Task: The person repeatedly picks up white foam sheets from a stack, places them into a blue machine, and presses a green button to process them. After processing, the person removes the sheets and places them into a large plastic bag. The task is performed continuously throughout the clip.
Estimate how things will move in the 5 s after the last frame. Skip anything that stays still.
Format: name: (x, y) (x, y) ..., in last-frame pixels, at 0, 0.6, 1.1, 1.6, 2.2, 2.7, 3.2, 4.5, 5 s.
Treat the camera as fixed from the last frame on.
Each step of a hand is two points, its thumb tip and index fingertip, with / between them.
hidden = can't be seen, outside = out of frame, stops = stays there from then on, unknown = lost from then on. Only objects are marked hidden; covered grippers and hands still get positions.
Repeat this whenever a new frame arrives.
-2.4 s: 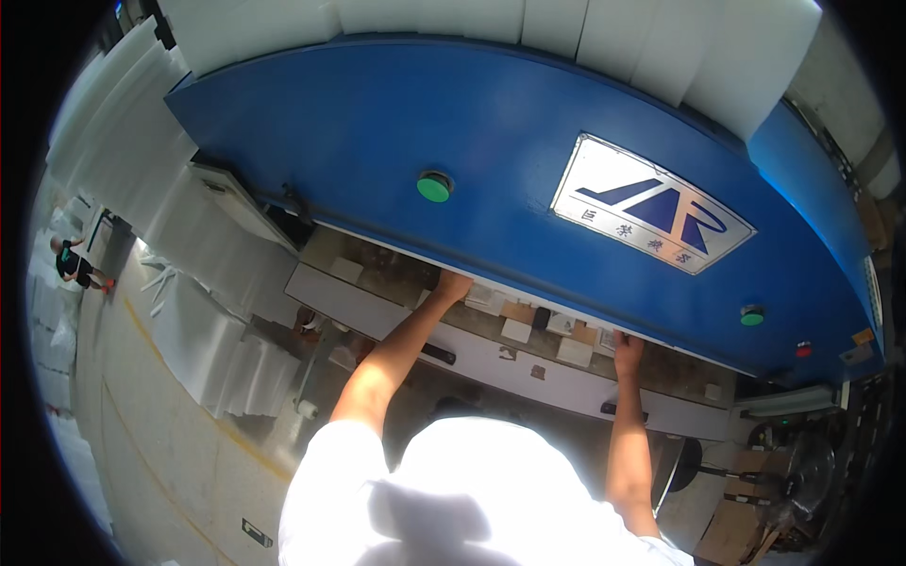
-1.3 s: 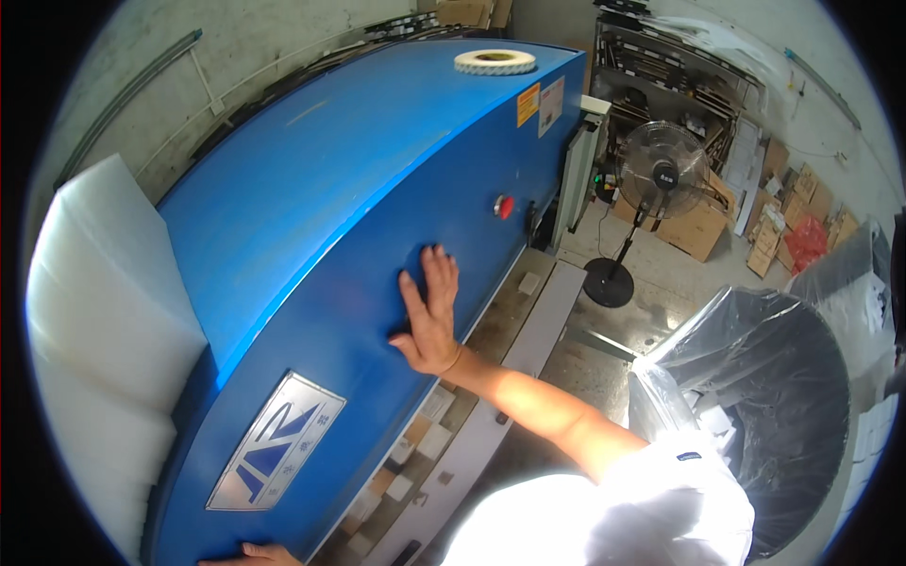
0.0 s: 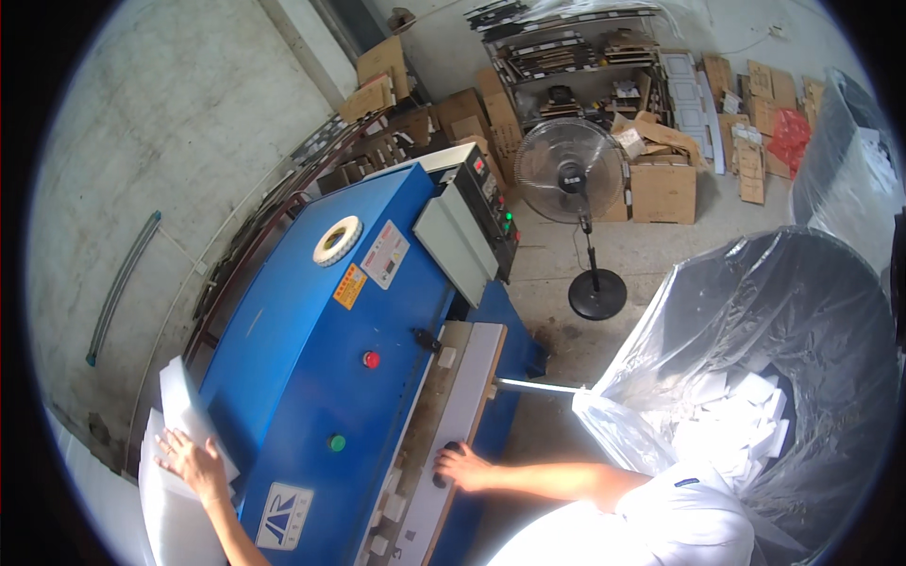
white foam sheet: hidden hidden hidden hidden (396, 523) (412, 509) (602, 407) hidden hidden
white foam sheet: (195, 413) (231, 428) (231, 428) (231, 428) (231, 428) (231, 428) (231, 428) (234, 472) (435, 506)
white foam sheet: hidden (199, 455) (202, 480) stops
left hand: (201, 441)/(169, 429) (194, 467)/(172, 463) (361, 520)/(341, 518) (400, 563)/outside (378, 541)/(359, 539) (379, 551)/(377, 548) (524, 502)/(522, 474) (265, 512)/(242, 503) (412, 563)/(410, 558)
right hand: (458, 483)/(435, 468) (466, 477)/(444, 464) (459, 465)/(458, 448) (460, 461)/(457, 448) (433, 463)/(425, 455) (425, 439)/(423, 430) (634, 387)/(625, 374) (530, 392)/(510, 401) (486, 447)/(478, 431)

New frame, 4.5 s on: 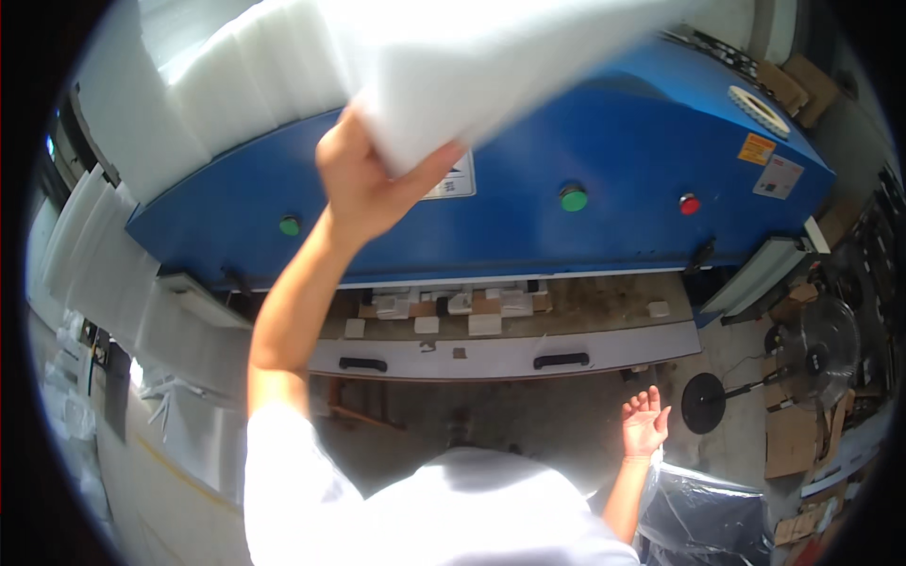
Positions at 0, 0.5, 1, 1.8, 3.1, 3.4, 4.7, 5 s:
white foam sheet: (488, 71) (490, 349) (451, 299) (400, 330) (478, 334) (461, 311) hidden hidden
left hand: (437, 151)/(423, 104) (401, 354)/(402, 344) (382, 286)/(378, 276) (315, 344)/(312, 337) (386, 325)/(384, 314) (378, 298)/(375, 289) (320, 222)/(272, 203) (337, 227)/(292, 209)
right hand: (671, 406)/(654, 386) (596, 382)/(603, 361) (522, 294)/(532, 277) (536, 259)/(540, 251) (594, 384)/(611, 354) (531, 313)/(550, 288) (564, 203)/(617, 169) (562, 213)/(602, 179)

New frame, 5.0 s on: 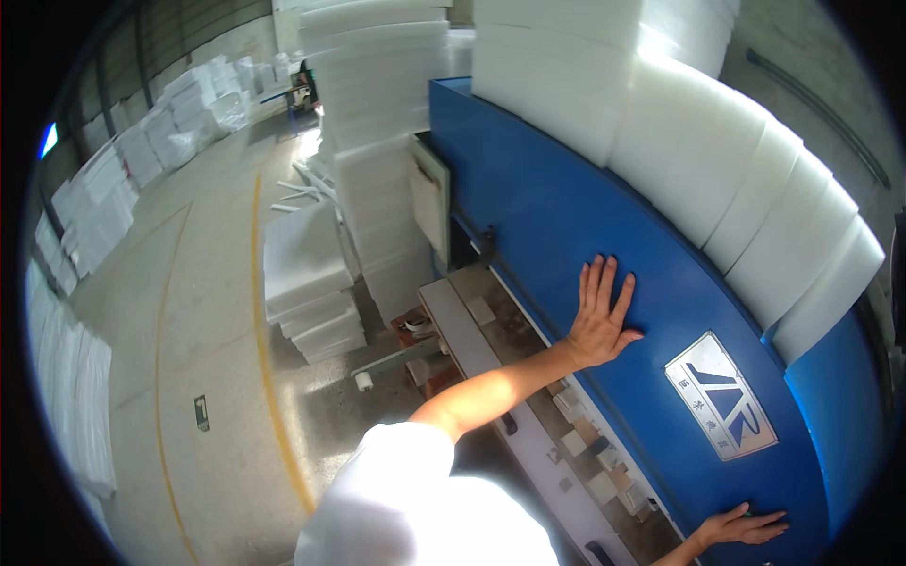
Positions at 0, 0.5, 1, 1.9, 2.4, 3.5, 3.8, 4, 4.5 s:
white foam sheet: hidden hidden hidden hidden hidden (596, 423) (592, 438) (594, 450) (609, 501)
left hand: (643, 335)/(631, 275) (534, 412)/(522, 379) (544, 413)/(531, 372) (543, 415)/(532, 372) (537, 417)/(525, 380) (580, 403)/(582, 367) (585, 405)/(594, 378) (574, 397)/(582, 378) (553, 454)/(563, 441)
right hand: (749, 507)/(786, 513) (612, 543)/(635, 538) (619, 548)/(632, 545) (622, 551)/(630, 549) (616, 552)/(624, 550) (624, 517)/(634, 514) (637, 488)/(645, 485) (642, 490)/(652, 486) outside

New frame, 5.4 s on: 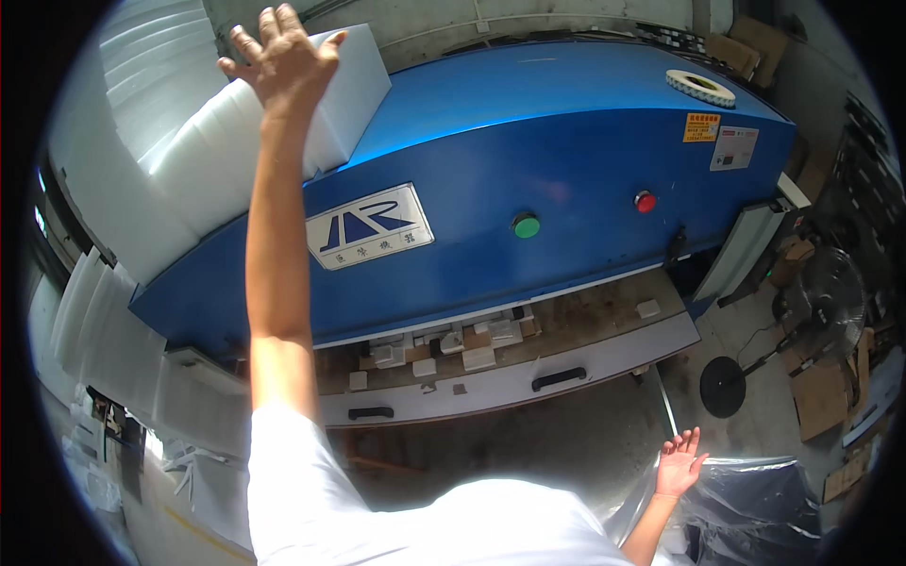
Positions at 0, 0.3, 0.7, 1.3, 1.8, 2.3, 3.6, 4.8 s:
white foam sheet: (347, 96) (348, 51) (539, 360) (464, 352) (459, 347) (461, 352) (457, 336) hidden
left hand: (344, 38)/(302, 11) (365, 57)/(340, 24) (386, 346)/(381, 309) (377, 351)/(376, 339) (399, 353)/(393, 341) (401, 358)/(396, 348) (382, 371)/(373, 351) (368, 388)/(333, 372)
right hand: (710, 452)/(699, 428) (701, 412)/(682, 392) (672, 410)/(649, 392) (546, 335)/(555, 325) (524, 326)/(530, 313) (522, 331)/(527, 315) (542, 328)/(566, 308) (536, 374)/(554, 345)

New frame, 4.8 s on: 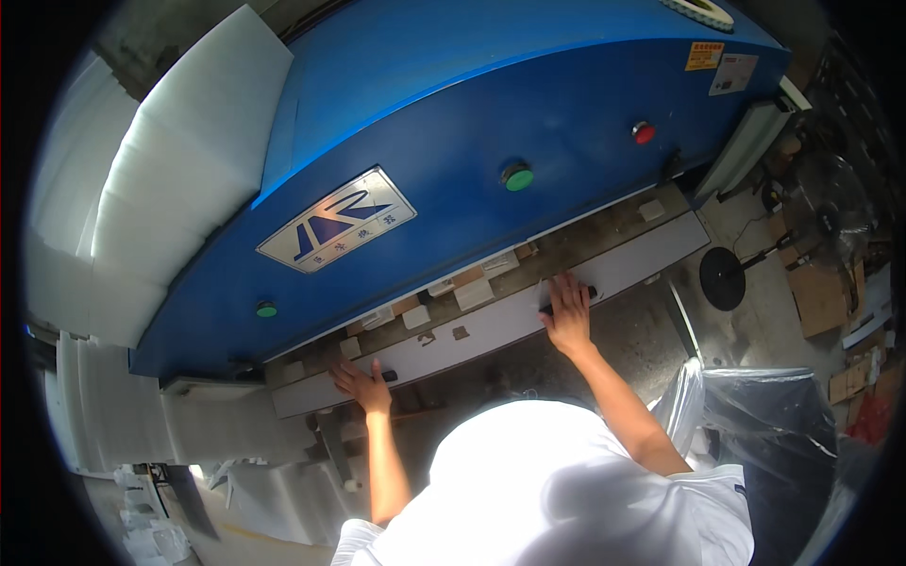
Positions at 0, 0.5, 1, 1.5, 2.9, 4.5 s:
white foam sheet: (226, 113) (226, 113) (226, 113) (226, 113) (226, 113) (202, 94)
left hand: (377, 358)/(338, 354) (389, 373)/(346, 364) (384, 374)/(341, 364) (392, 377)/(347, 366) (378, 310)/(376, 305) (128, 68)/(107, 85)
right hand: (542, 308)/(555, 275) (546, 317)/(549, 294) (548, 318)/(548, 294) (537, 305)/(546, 282) (493, 248)/(498, 229) (719, 375)/(703, 350)

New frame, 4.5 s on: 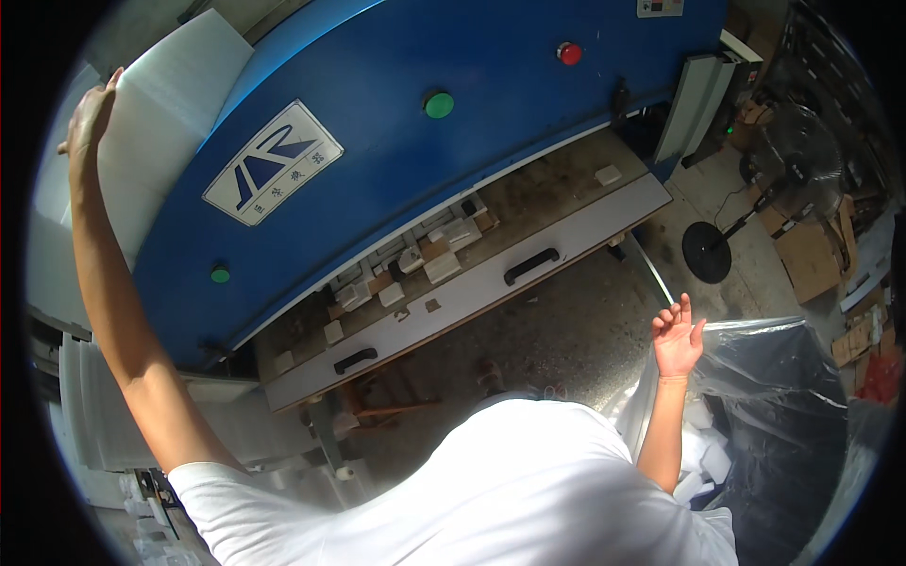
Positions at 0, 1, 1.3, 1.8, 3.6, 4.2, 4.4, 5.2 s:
white foam sheet: (177, 92) (454, 175) (473, 321) (426, 263) hidden hidden hidden hidden
white foam sheet: hidden (184, 117) (184, 117) (184, 117) (184, 117) (205, 116) (203, 116) (233, 119)
left hand: (119, 74)/(101, 91) (203, 268)/(176, 233) (358, 327)/(346, 311) (362, 302)/(344, 283) (223, 256)/(175, 243) (161, 102)/(145, 130) (171, 109)/(148, 104) (252, 139)/(264, 86)
right hand: (709, 320)/(685, 294) (652, 297)/(621, 280) (556, 292)/(555, 270) (458, 222)/(463, 204) (486, 219)/(506, 180) (522, 277)/(520, 249) stops

